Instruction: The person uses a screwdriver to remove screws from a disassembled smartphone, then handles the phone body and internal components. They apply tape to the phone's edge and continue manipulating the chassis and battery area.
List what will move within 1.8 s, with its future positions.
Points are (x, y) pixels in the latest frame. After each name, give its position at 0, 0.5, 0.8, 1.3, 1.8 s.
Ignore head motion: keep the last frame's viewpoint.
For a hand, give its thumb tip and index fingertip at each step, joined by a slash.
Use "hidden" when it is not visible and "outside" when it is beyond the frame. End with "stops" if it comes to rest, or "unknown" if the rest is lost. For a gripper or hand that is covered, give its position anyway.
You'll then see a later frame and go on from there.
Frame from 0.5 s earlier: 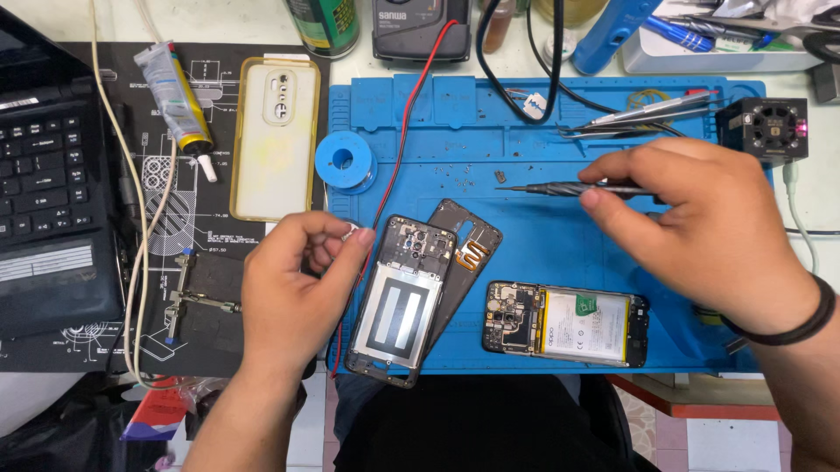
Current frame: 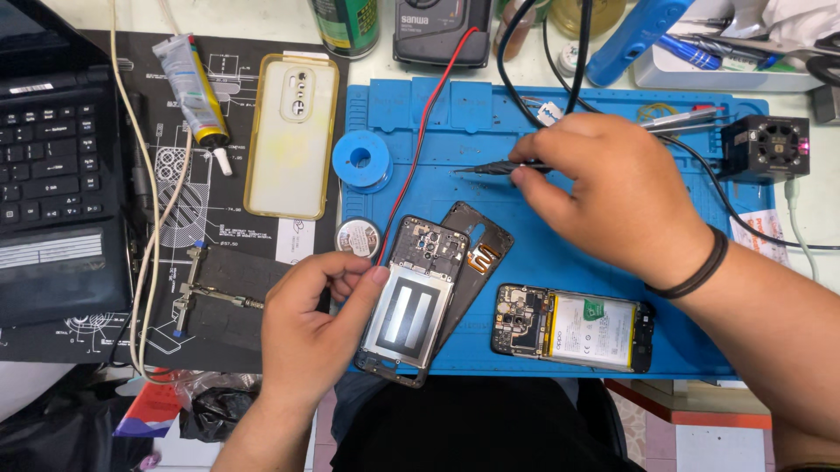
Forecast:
metal precision screwdriver: (522, 167) (603, 212) (768, 260) (839, 345) (789, 251)
left hand: (381, 275)/(367, 264) (346, 313)/(329, 297) (273, 337)/(255, 323) (237, 321)/(217, 317) (251, 334)/(236, 323)
right hand: (521, 177)/(521, 162) (632, 222)/(623, 198) (807, 278)/(801, 251) outside (818, 275)/(830, 269)

